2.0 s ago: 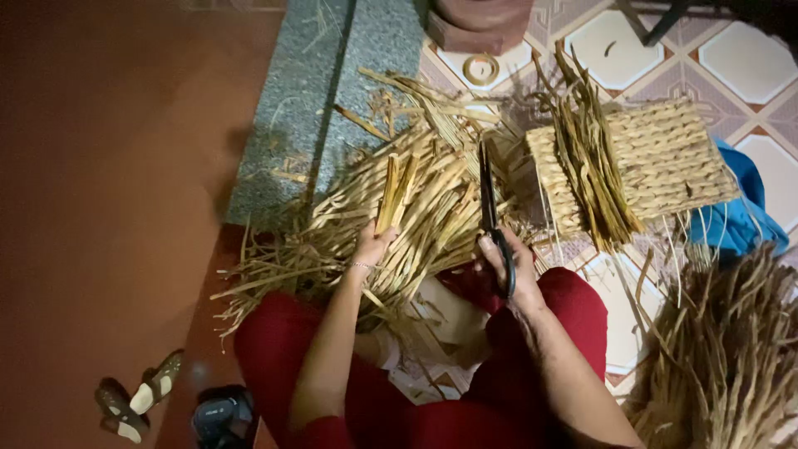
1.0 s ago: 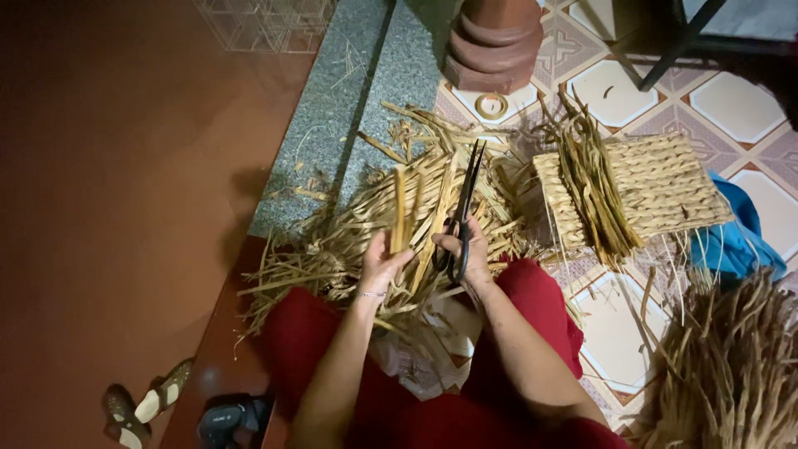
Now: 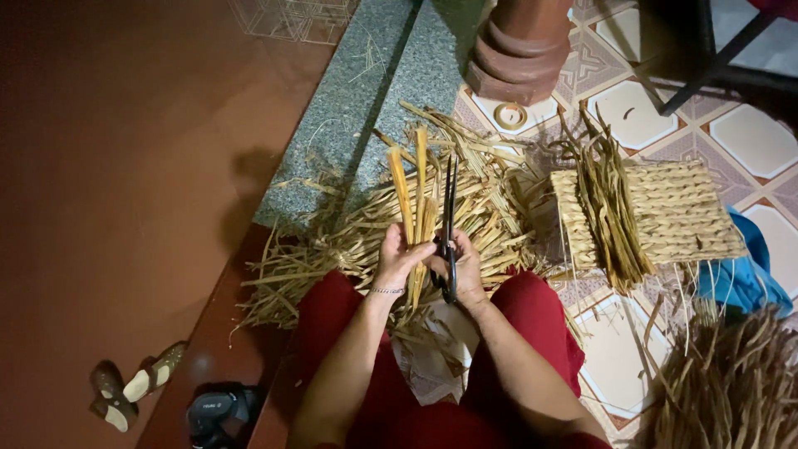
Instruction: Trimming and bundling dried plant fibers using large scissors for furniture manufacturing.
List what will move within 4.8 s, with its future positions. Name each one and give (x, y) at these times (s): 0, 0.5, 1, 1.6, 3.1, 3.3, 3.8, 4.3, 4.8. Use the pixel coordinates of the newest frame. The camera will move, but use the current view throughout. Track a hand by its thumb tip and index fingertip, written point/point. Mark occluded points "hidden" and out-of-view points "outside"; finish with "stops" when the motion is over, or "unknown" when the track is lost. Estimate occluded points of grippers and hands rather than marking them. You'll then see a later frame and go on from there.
large black scissors: (448, 234) (426, 251) (445, 257) (452, 250) (451, 252) (451, 252) (456, 249) (447, 255) (451, 253)
bunch of yellow dried fiber strips: (413, 228) (397, 222) (390, 223) (405, 224) (408, 230) (407, 229) (408, 229) (406, 226) (420, 232)
left hand: (430, 243)/(417, 226) (402, 219)/(404, 202) (399, 230)/(402, 219) (420, 236)/(418, 222) (418, 233)/(419, 230) (418, 232)/(419, 230) (419, 235)/(421, 230) (409, 225)/(412, 215) (423, 235)/(425, 229)
right hand: (425, 258)/(438, 234) (416, 276)/(424, 249) (453, 267)/(439, 250) (453, 264)/(448, 249) (450, 268)/(450, 256) (448, 268)/(447, 257) (455, 264)/(450, 259) (450, 272)/(448, 254) (452, 267)/(452, 249)

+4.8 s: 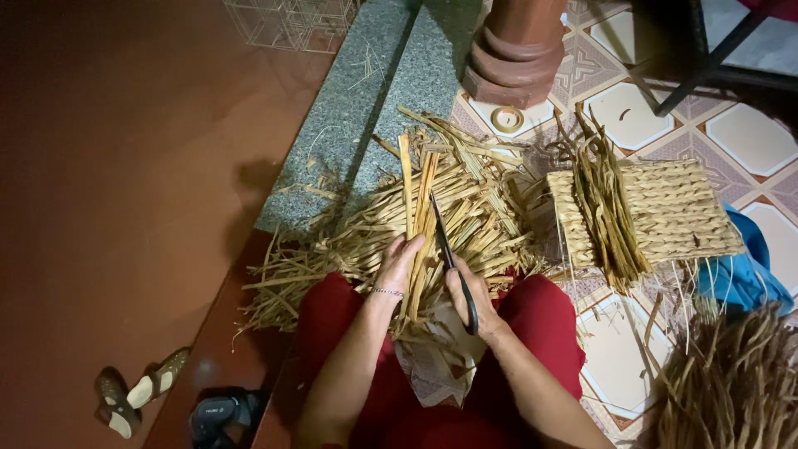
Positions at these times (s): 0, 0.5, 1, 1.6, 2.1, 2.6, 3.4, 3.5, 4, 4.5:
large black scissors: (448, 257) (466, 250) (474, 241) (496, 237) (509, 234) (504, 234) (469, 245) (469, 245) (458, 249) (445, 259)
bunch of yellow dried fiber strips: (416, 237) (418, 239) (430, 253) (446, 245) (461, 256) (451, 268) (426, 273) (421, 273) (418, 271) (406, 274)
left hand: (420, 239)/(422, 234) (421, 240)/(426, 235) (436, 263)/(440, 257) (444, 269)/(444, 259) (456, 280)/(447, 253) (446, 265)/(433, 248) (437, 250)/(430, 242) (432, 248)/(425, 236) (427, 246)/(426, 242) (416, 242)/(416, 240)
right hand: (448, 271)/(448, 252) (462, 261)/(461, 251) (476, 255)/(477, 236) (467, 249)/(482, 242) (477, 241)/(492, 234) (475, 246)/(487, 232) (442, 266)/(453, 246) (446, 263)/(455, 250) (443, 266)/(448, 244) (442, 273)/(445, 251)

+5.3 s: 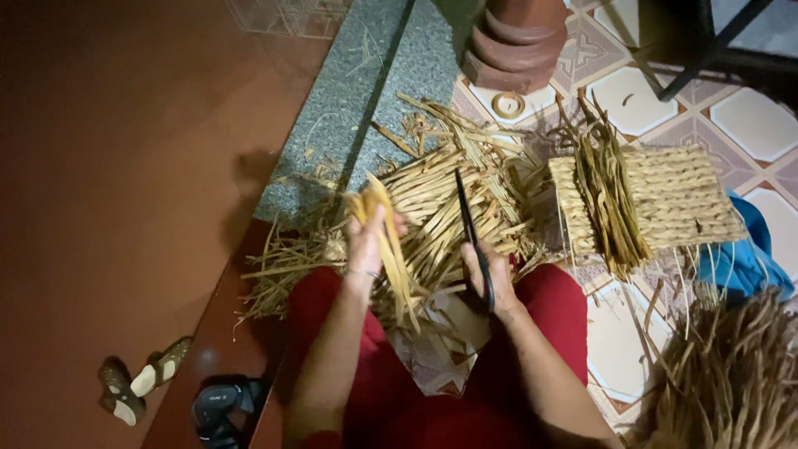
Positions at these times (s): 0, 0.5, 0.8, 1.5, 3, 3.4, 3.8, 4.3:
large black scissors: (471, 237) (549, 236) (563, 239) (565, 236) (483, 240) (487, 241) (512, 229) (510, 232)
bunch of yellow dried fiber strips: (387, 243) (421, 202) (418, 287) (431, 270) (433, 253) (430, 257) (445, 267) (454, 261)
left hand: (379, 205)/(388, 203) (419, 195)/(430, 173) (451, 297)/(453, 291) (448, 277)/(450, 265) (446, 240)/(441, 239) (443, 245)/(441, 241) (462, 266)/(466, 260) (469, 265)/(459, 260)
right hand: (467, 249)/(470, 253) (554, 234)/(533, 243) (574, 237)/(545, 234) (573, 237)/(544, 235) (485, 251)/(483, 235) (480, 254)/(481, 253) (483, 245)/(495, 224) (480, 245)/(492, 238)

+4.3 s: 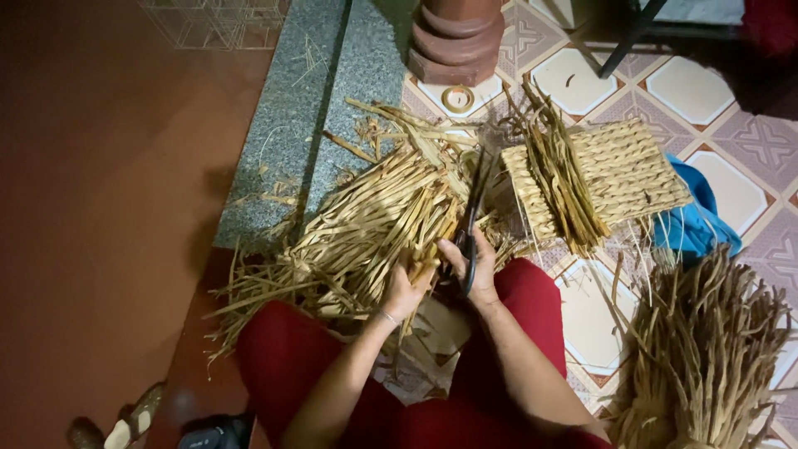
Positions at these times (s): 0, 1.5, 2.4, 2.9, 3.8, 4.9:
large black scissors: (468, 227) (425, 256) (424, 259) (476, 233) (522, 241) (432, 241)
bunch of yellow dried fiber strips: (418, 262) (388, 267) (393, 267) (369, 259) (399, 261) (386, 260)
left hand: (434, 263)/(424, 260) (406, 247)/(399, 231) (402, 243)/(400, 236) (372, 223)/(381, 224) (421, 251)/(415, 248) (396, 242)/(399, 233)
right hand: (440, 244)/(451, 235) (426, 278)/(428, 251) (427, 270)/(422, 249) (483, 234)/(463, 256) (544, 235)/(503, 238) (436, 255)/(432, 233)

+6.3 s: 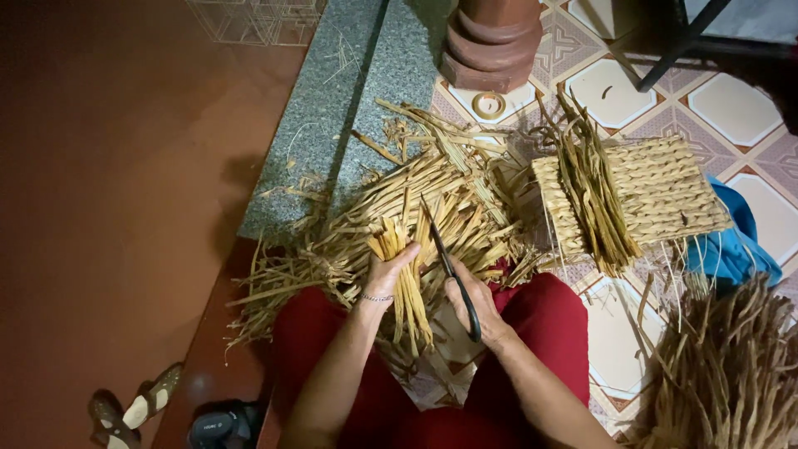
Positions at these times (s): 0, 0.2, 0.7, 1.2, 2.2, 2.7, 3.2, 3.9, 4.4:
large black scissors: (446, 262) (447, 263) (481, 244) (481, 240) (447, 244) (545, 247) (576, 252) (540, 247) (483, 235)
bunch of yellow dried fiber strips: (403, 271) (403, 270) (422, 283) (427, 283) (417, 278) (346, 212) (409, 277) (433, 246) (431, 281)
left hand: (415, 250)/(410, 235) (417, 250)/(410, 239) (433, 264)/(426, 250) (442, 280)/(397, 260) (428, 256)/(424, 244) (356, 200)/(353, 215) (438, 271)/(437, 273) (439, 258)/(423, 253) (442, 289)/(442, 278)
right hand: (446, 279)/(449, 253) (448, 282)/(446, 268) (449, 260)/(462, 244) (455, 262)/(471, 257) (431, 270)/(437, 242) (519, 256)/(523, 241) (547, 262)/(560, 245) (511, 261)/(520, 252) (459, 256)/(471, 252)

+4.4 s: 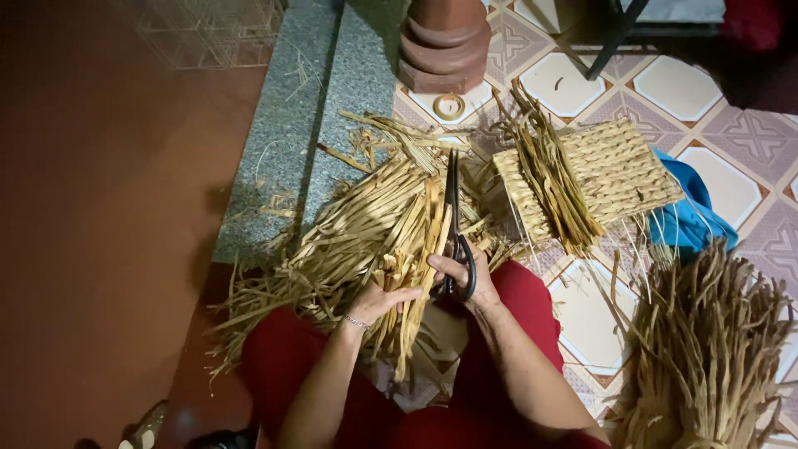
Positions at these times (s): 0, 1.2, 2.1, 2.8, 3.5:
large black scissors: (453, 234) (420, 251) (452, 251) (426, 267) (478, 236)
bunch of yellow dried fiber strips: (408, 284) (395, 281) (389, 277) (385, 277) (342, 265)
left hand: (419, 291)/(419, 281) (414, 269)/(407, 256) (397, 258)/(397, 258) (394, 258)/(385, 245) (340, 238)/(344, 236)
right hand: (432, 257)/(443, 252) (407, 282)/(413, 246) (443, 270)/(451, 237) (428, 286)/(428, 256) (477, 246)/(471, 254)

